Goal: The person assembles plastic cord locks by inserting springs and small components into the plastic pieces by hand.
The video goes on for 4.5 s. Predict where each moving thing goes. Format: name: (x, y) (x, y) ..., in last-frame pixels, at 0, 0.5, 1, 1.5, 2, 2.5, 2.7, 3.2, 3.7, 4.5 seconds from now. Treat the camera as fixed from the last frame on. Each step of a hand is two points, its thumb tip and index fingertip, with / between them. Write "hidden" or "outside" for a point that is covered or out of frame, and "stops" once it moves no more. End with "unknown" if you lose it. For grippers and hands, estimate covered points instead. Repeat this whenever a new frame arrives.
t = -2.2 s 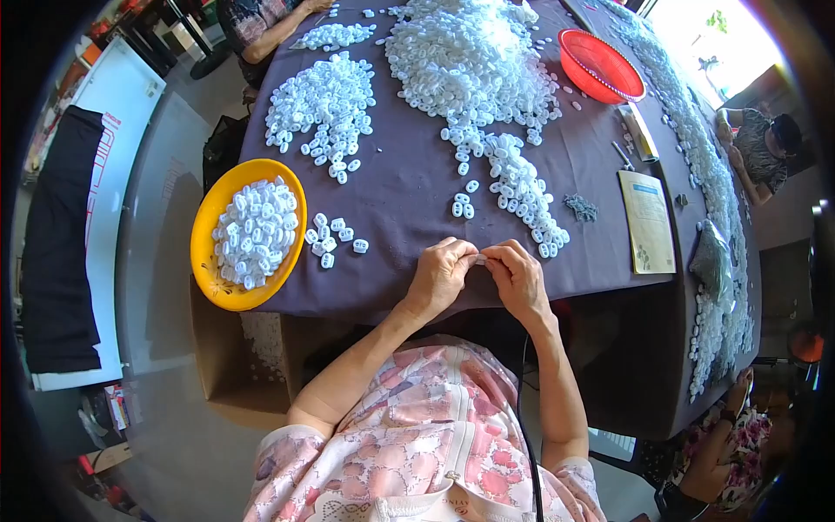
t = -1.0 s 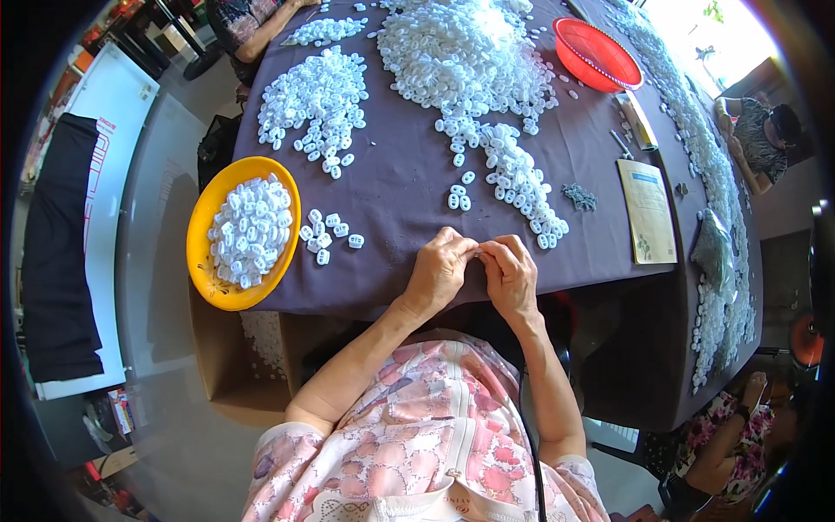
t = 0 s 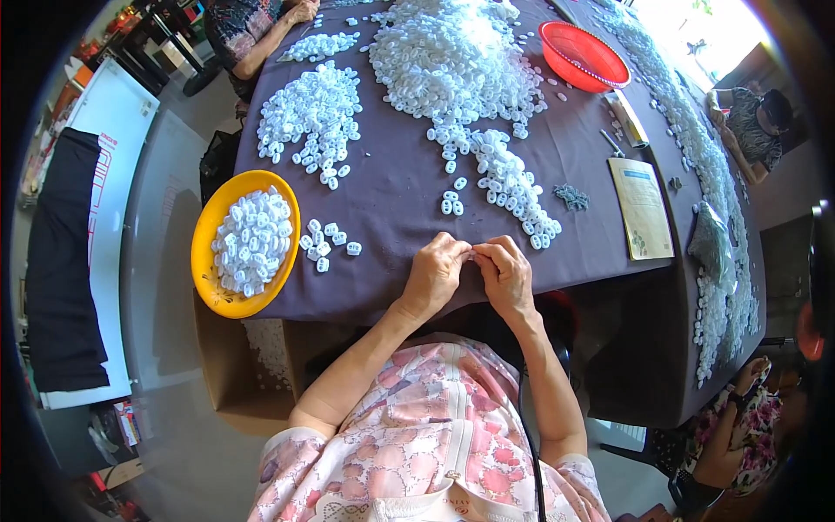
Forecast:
white plastic cord lock: (470, 253) (468, 256) (469, 257) (470, 255) (470, 252) (470, 253) (469, 253) (411, 256) (393, 255) (364, 252)
left hand: (465, 251)/(468, 247) (465, 255)/(468, 251) (465, 255)/(467, 255) (465, 253)/(466, 250) (467, 247)/(465, 253) (465, 247)/(465, 255) (465, 247)/(465, 256) (406, 249)/(404, 248) (386, 241)/(380, 243) (471, 261)/(466, 260)
right hand: (477, 255)/(480, 250) (478, 258)/(480, 252) (480, 259)/(477, 252) (480, 259)/(477, 250) (473, 267)/(478, 242) (473, 263)/(477, 245) (472, 262)/(476, 247) (531, 250)/(530, 243) (562, 229)/(563, 223) (566, 209)/(571, 208)

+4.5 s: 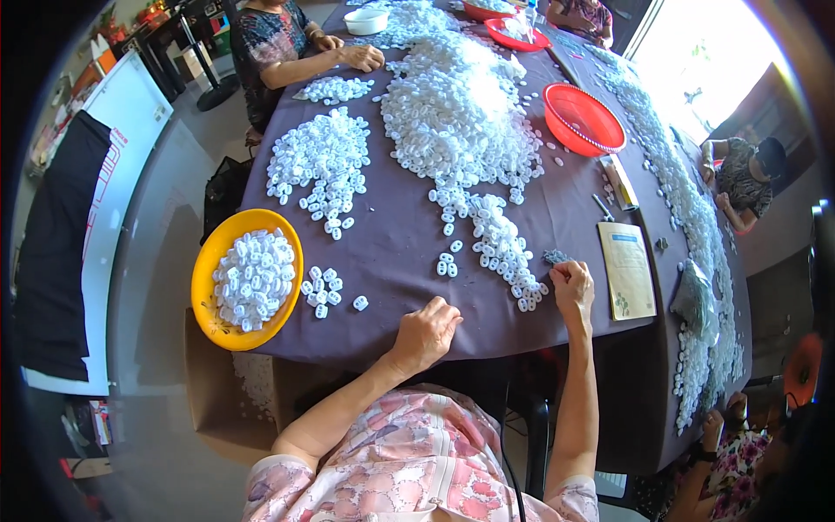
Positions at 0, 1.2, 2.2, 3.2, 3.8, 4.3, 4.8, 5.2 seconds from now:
small white plastic plunger: hidden hidden hidden hidden (459, 285) (463, 303) stops
small metal spring: hidden (556, 276) hidden hidden hidden hidden (465, 308) (465, 307)
left hand: (461, 318)/(456, 317) (458, 318)/(453, 318) (454, 223)/(452, 221) (469, 188)/(465, 187) (457, 285)/(458, 287) (462, 305)/(465, 301) (458, 302)/(459, 306) (460, 302)/(459, 307)
right hand: (554, 270)/(558, 270) (563, 275)/(562, 271) (564, 278)/(565, 280) (561, 278)/(562, 279) (498, 294)/(499, 291) (472, 297)/(469, 296) (469, 306)/(468, 300) (470, 306)/(472, 296)

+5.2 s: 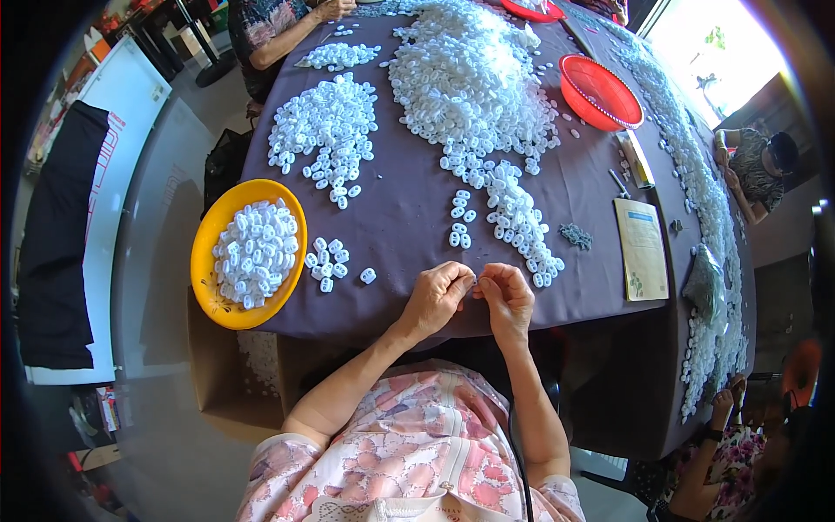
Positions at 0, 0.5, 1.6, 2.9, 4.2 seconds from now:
small metal spring: (478, 281) hidden (470, 264) (474, 266) hidden
right hand: (482, 279)/(485, 270) (480, 278)/(481, 274) (488, 241)/(487, 232) (487, 271)/(489, 265) (483, 270)/(481, 262)

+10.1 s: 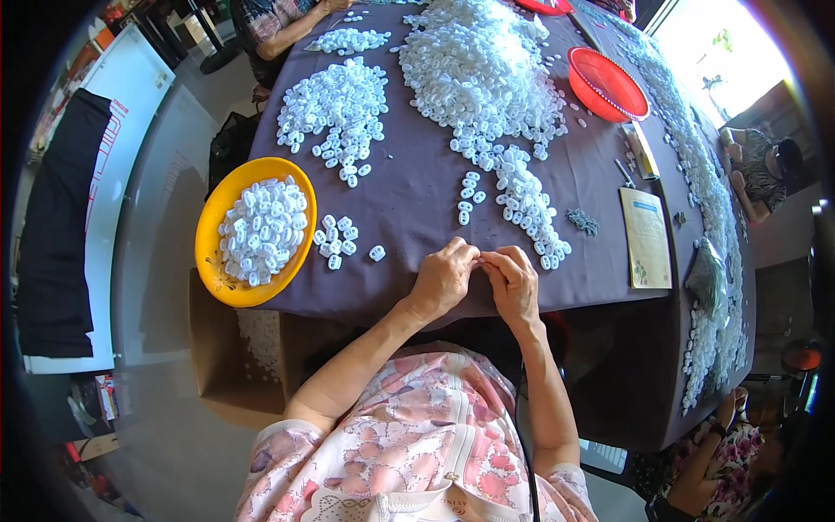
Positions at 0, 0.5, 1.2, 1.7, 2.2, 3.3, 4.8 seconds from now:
white plastic cord lock: (479, 260) (476, 261) (478, 257) (479, 259) (478, 261) (477, 262) (441, 265)
left hand: (476, 260)/(474, 257) (472, 261)/(474, 257) (473, 258)/(472, 257) (475, 254)/(470, 258) (473, 253)/(471, 261) (474, 258)/(470, 265) (440, 261)/(433, 262)
right hand: (486, 263)/(487, 255) (484, 263)/(485, 258) (485, 263)/(483, 257) (479, 270)/(483, 248) (476, 272)/(481, 251) (475, 272)/(482, 254) (515, 273)/(518, 260)

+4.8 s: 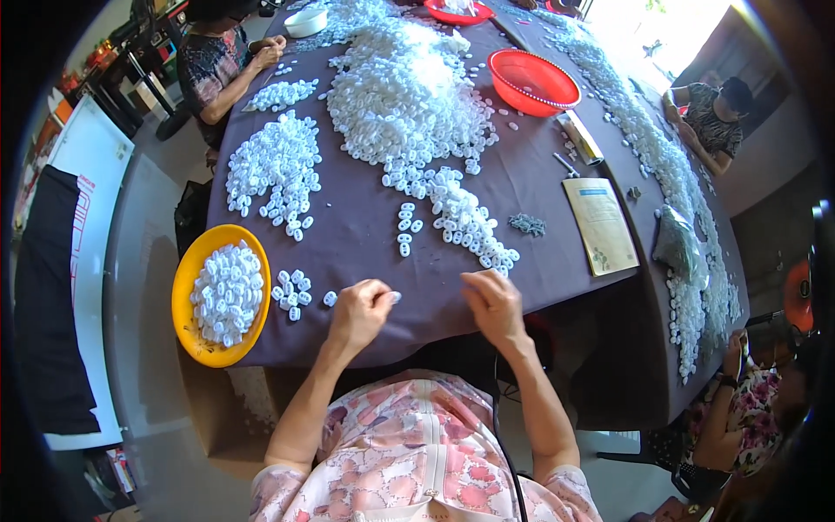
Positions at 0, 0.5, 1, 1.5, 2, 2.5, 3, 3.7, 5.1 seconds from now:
white plastic cord lock: (394, 298) (321, 298) hidden hidden hidden hidden hidden hidden hidden
small metal spring: hidden hidden (541, 242) (525, 248) hidden hidden hidden hidden hidden
left hand: (393, 294)/(386, 296) (334, 298)/(325, 290) (332, 294)/(328, 291) (330, 289)/(328, 287) (385, 273)/(382, 272) (418, 209)/(419, 193) (395, 211)/(398, 207) (411, 194)/(414, 186) (394, 200)/(396, 198)
right hand: (467, 290)/(467, 277) (540, 234)/(540, 231) (546, 246)/(546, 242) (532, 246)/(535, 245) stops

